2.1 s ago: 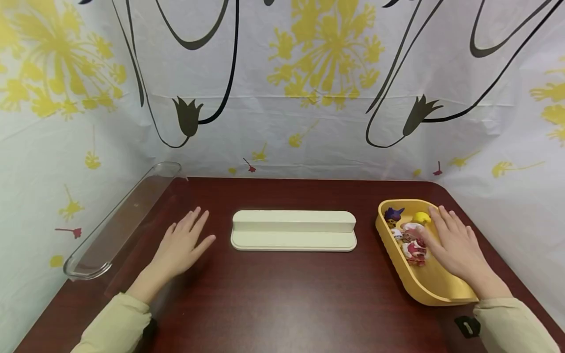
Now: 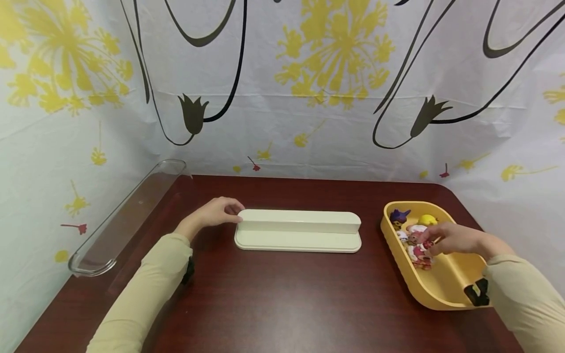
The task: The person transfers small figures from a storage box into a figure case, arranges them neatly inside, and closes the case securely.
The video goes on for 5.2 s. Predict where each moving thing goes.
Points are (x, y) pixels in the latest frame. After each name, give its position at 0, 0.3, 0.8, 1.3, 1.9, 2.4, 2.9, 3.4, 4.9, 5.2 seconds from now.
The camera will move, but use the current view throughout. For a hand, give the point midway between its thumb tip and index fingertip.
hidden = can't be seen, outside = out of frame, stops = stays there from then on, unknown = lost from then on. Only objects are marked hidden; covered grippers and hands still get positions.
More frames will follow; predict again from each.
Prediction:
pink and white strawberry cake figure: (420, 256) (420, 256) (420, 255) (422, 240) (410, 221) (379, 211) (346, 216) (322, 225) (259, 235) (255, 235)
right hand: (427, 249) (427, 249) (428, 246) (431, 234) (417, 213) (386, 204) (350, 210) (325, 219) (263, 231) (258, 231)

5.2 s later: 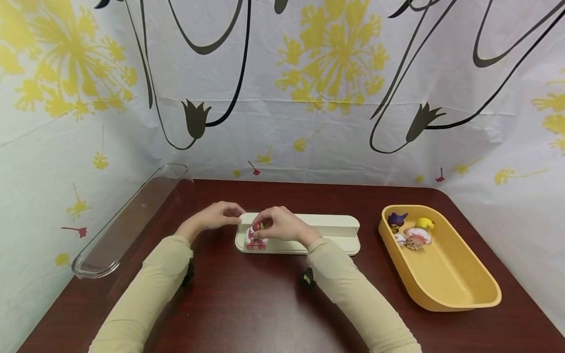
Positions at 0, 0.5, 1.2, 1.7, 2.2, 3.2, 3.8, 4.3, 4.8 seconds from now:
right hand: (258, 233) (255, 232) (252, 231) (253, 229) (252, 229) (306, 197) (385, 178) (422, 205) (432, 224)

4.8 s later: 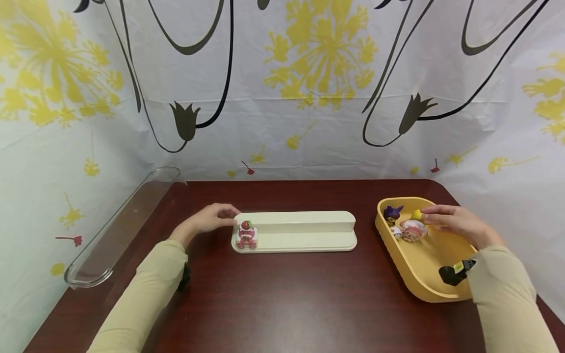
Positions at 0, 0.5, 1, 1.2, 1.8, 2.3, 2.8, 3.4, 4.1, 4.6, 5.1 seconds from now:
pink figure with fluffy white hood: (413, 230) (413, 230) (412, 231) (413, 231) (418, 225) (417, 206) (385, 193) (343, 198) (315, 218) (299, 224) (285, 231)
right hand: (428, 215) (425, 225) (421, 226) (421, 226) (428, 220) (423, 201) (390, 188) (348, 196) (318, 215) (302, 223) (288, 229)

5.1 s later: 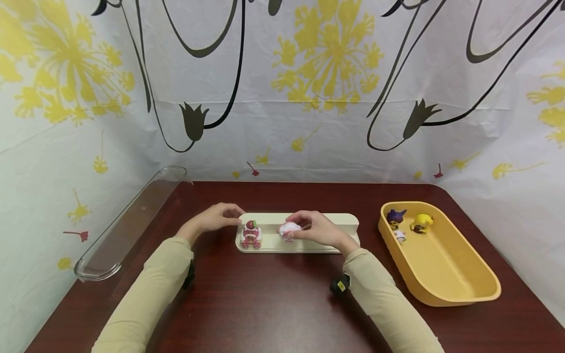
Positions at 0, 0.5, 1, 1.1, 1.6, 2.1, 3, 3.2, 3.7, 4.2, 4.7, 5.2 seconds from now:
pink figure with fluffy white hood: (290, 230) (280, 234) (277, 234) stops
right hand: (293, 230) (282, 233) (280, 234) (279, 234) (278, 233) (277, 232) (279, 231) (279, 231) (291, 221) (334, 182) (396, 170) (409, 212)

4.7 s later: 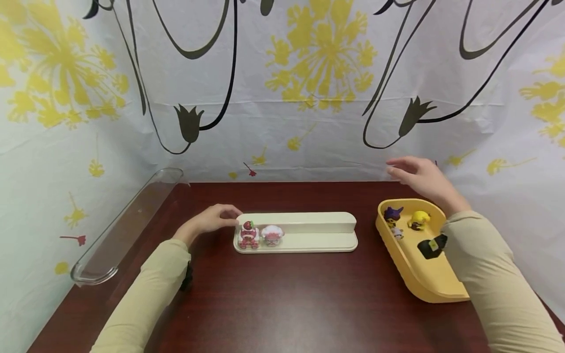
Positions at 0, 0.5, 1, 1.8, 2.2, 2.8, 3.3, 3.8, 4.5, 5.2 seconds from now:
small white and blue figure: (397, 233) (397, 233) (397, 233) (396, 233) (399, 232) (401, 219) (385, 205) (357, 204) (325, 217) (301, 231)
right hand: (391, 168) (406, 210) (404, 226) (398, 232) (401, 231) (405, 216) (389, 201) (361, 201) (328, 215) (304, 230)

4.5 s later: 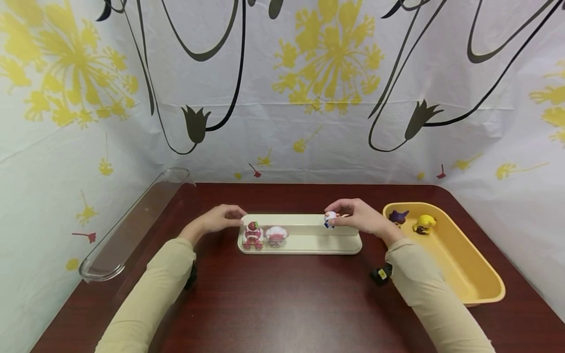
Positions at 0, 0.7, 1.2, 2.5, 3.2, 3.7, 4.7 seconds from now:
small white and blue figure: (330, 220) (306, 233) (300, 237) stops
right hand: (333, 218) (308, 232) (302, 235) (300, 235) (311, 229) (342, 187) (411, 196)

